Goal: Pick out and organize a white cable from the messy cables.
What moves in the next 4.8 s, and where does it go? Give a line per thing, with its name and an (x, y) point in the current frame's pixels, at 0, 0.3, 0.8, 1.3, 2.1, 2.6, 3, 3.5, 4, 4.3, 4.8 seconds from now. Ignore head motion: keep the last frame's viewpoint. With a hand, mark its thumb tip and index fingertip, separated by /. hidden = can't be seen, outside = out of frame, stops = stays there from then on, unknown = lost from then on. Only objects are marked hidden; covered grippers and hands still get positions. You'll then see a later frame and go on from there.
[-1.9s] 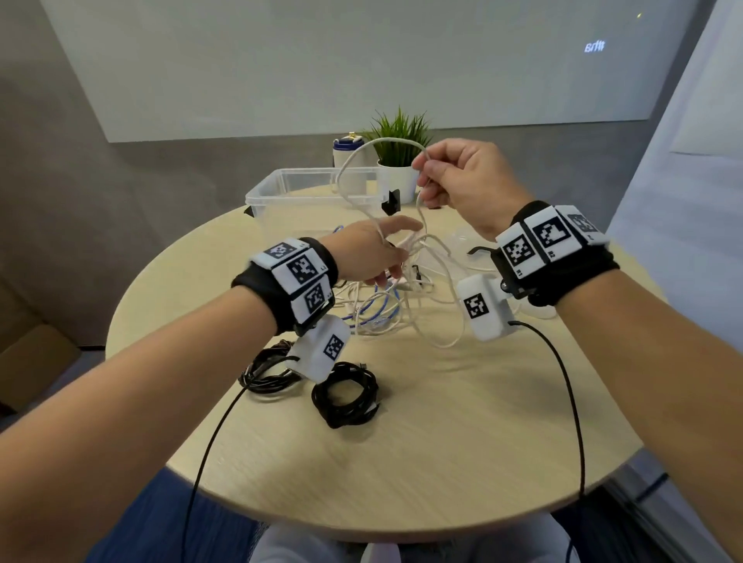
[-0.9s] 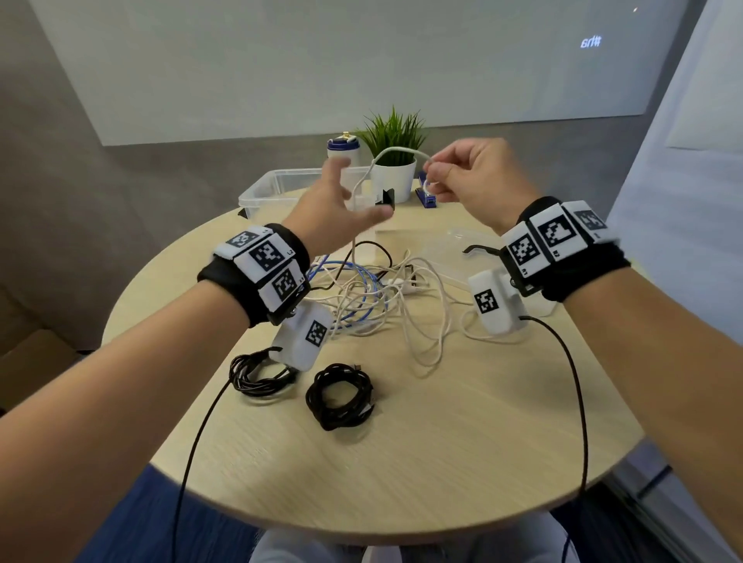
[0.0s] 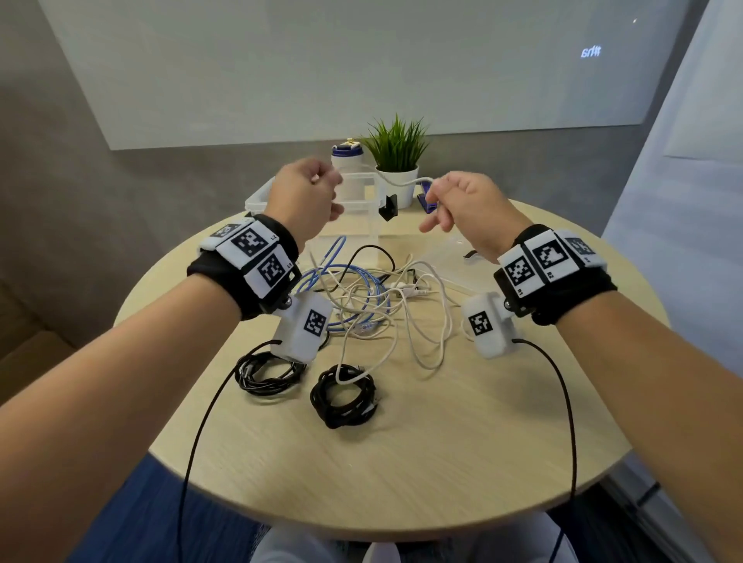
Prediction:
white USB cable: (354, 226) (375, 251) (364, 235) (382, 211) (385, 208) (424, 192) (415, 213) (401, 210) (433, 184) (410, 204) (403, 211)
left hand: (332, 172)/(343, 181) (369, 241)/(379, 254) (375, 219)/(372, 229) (374, 222)/(373, 235) (375, 188)/(373, 202) (392, 252)/(382, 272) (385, 235)/(385, 249) (374, 214)/(379, 230) (387, 252)/(390, 265) (375, 210)/(385, 221) (396, 191)/(400, 212)
right hand: (437, 182)/(426, 202) (444, 153)/(426, 164) (413, 210)/(403, 223) (424, 149)/(413, 179) (393, 198)/(403, 234) (457, 128)/(434, 145) (421, 202)/(428, 219) (416, 156)/(421, 190) (438, 130)/(425, 148) (419, 188)/(424, 211) (411, 156)/(409, 191)

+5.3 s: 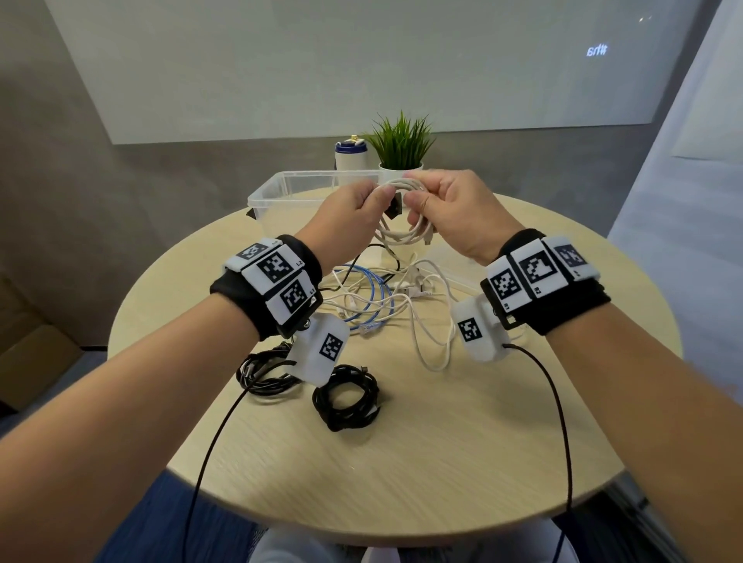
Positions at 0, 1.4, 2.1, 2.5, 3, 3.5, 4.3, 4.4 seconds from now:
white USB cable: (403, 212) (402, 227) (392, 223) (396, 219) (401, 217) (414, 220) (398, 230) (392, 228)
left hand: (392, 183)/(390, 210) (345, 209)/(353, 209) (400, 223)/(395, 214) (399, 266)/(385, 240) (400, 237)/(397, 249) (407, 270)/(399, 271) (339, 193)/(332, 201) (332, 192)/(324, 200)
right hand: (407, 192)/(395, 185) (408, 209)/(405, 221) (404, 204)/(400, 215) (409, 196)/(403, 206) (413, 196)/(407, 203) (416, 199)/(418, 222) (414, 223)/(407, 232) (412, 226)/(404, 230)

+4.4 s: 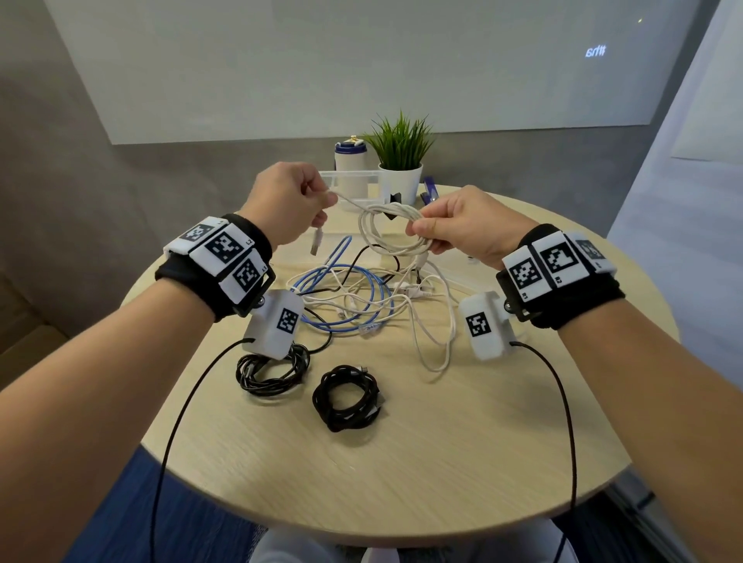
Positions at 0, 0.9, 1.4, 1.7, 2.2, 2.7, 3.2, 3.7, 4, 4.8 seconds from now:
white USB cable: (392, 229) (386, 222) (396, 215) (392, 217) (403, 213) (396, 214) (384, 225) (381, 223) (376, 229) (382, 226)
left hand: (332, 193)/(324, 200) (335, 196)/(336, 200) (364, 204)/(379, 205) (397, 232)/(394, 227) (408, 284)/(403, 269) (382, 211)/(390, 227) (371, 186)/(374, 218) (369, 183)/(356, 213) (369, 190)/(363, 212) (370, 188)/(369, 224)
right hand: (412, 226)/(404, 231) (405, 213)/(396, 220) (406, 204)/(400, 210) (403, 202)/(395, 209) (411, 188)/(400, 190) (406, 196)/(397, 203) (389, 212)/(381, 212) (404, 240)/(377, 223) (407, 220)/(401, 218) (392, 225)/(407, 219)

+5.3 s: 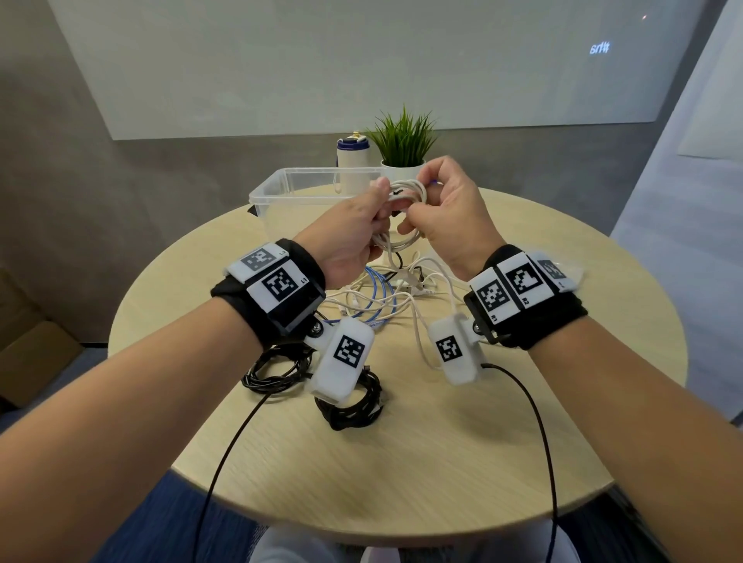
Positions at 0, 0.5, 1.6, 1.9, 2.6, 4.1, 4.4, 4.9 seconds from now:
white USB cable: (401, 214) (388, 222) (395, 214) (401, 212) (410, 216) (408, 200) (400, 205) (390, 216)
left hand: (383, 178)/(391, 212) (370, 180)/(369, 213) (393, 238)/(371, 229) (394, 243)/(387, 246) (384, 239)/(372, 244) (387, 228)/(400, 217) (388, 218)/(396, 214) (397, 238)/(397, 239)
right hand: (411, 216)/(417, 190) (397, 209)/(399, 209) (412, 207)/(404, 212) (415, 205)/(409, 208) (420, 210)/(415, 217) (417, 193)/(409, 193) (408, 202)/(401, 205) (400, 205)/(397, 208)

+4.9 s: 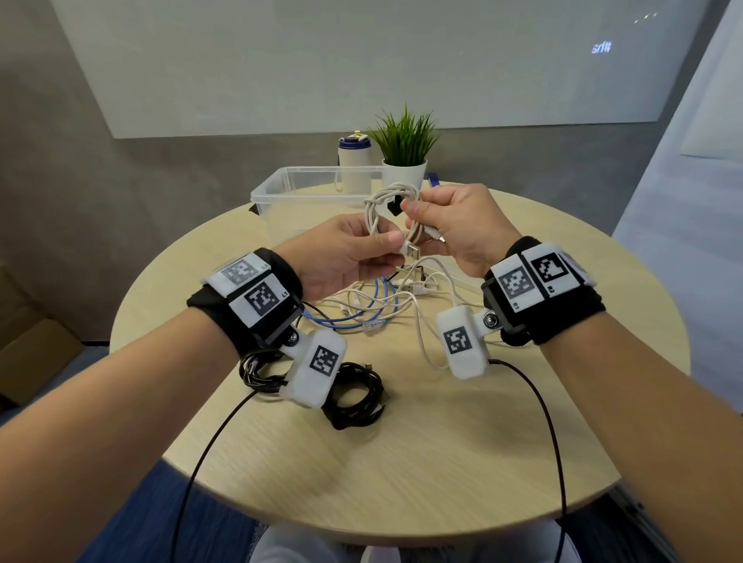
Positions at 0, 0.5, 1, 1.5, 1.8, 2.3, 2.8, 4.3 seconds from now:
white USB cable: (392, 215) (386, 212) (380, 212) (382, 217) (395, 215) (384, 244) (386, 260) (389, 253)
left hand: (399, 238)/(400, 239) (395, 229)/(387, 230) (387, 222)/(379, 223) (394, 235)/(390, 235) (410, 252)/(404, 241) (387, 184)/(396, 233) (400, 233)/(392, 255) (377, 221)/(380, 230)
right hand: (403, 204)/(400, 207) (399, 205)/(392, 200) (396, 211)/(388, 202) (397, 213)/(391, 210) (408, 206)/(403, 216) (397, 236)/(384, 228) (412, 227)/(401, 220) (393, 232)/(394, 230)

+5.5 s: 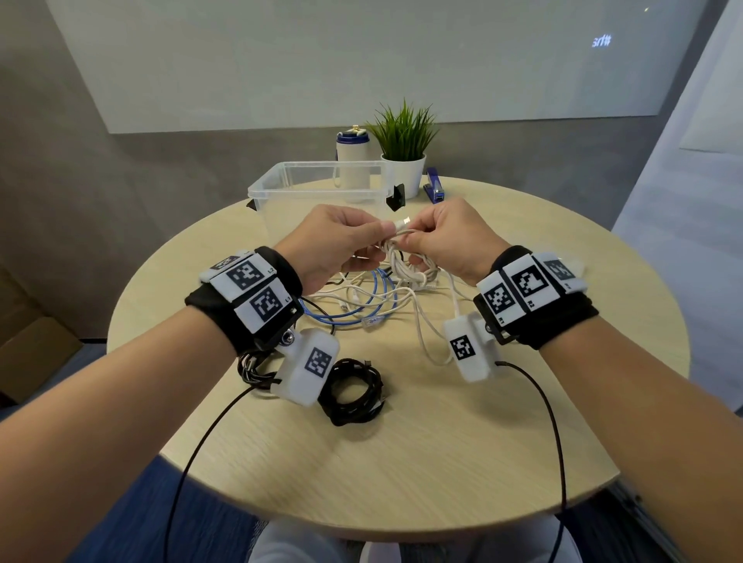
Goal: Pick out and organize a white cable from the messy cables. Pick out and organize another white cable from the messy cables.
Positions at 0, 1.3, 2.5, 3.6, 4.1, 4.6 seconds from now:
white USB cable: (406, 255) (397, 255) (367, 310) (394, 352) stops
white cable: (424, 300) (424, 300) (421, 307) (439, 230) (422, 217) (411, 219)
left hand: (393, 228)/(395, 239) (384, 229)/(387, 239) (365, 300)/(352, 289) (393, 286)/(388, 276) (370, 209)/(377, 218) (336, 168)/(348, 183)
right hand: (395, 239)/(399, 243) (399, 236)/(390, 225) (390, 288)/(408, 287) (486, 142)/(474, 146) (447, 185)/(441, 193) (437, 212)/(441, 219)

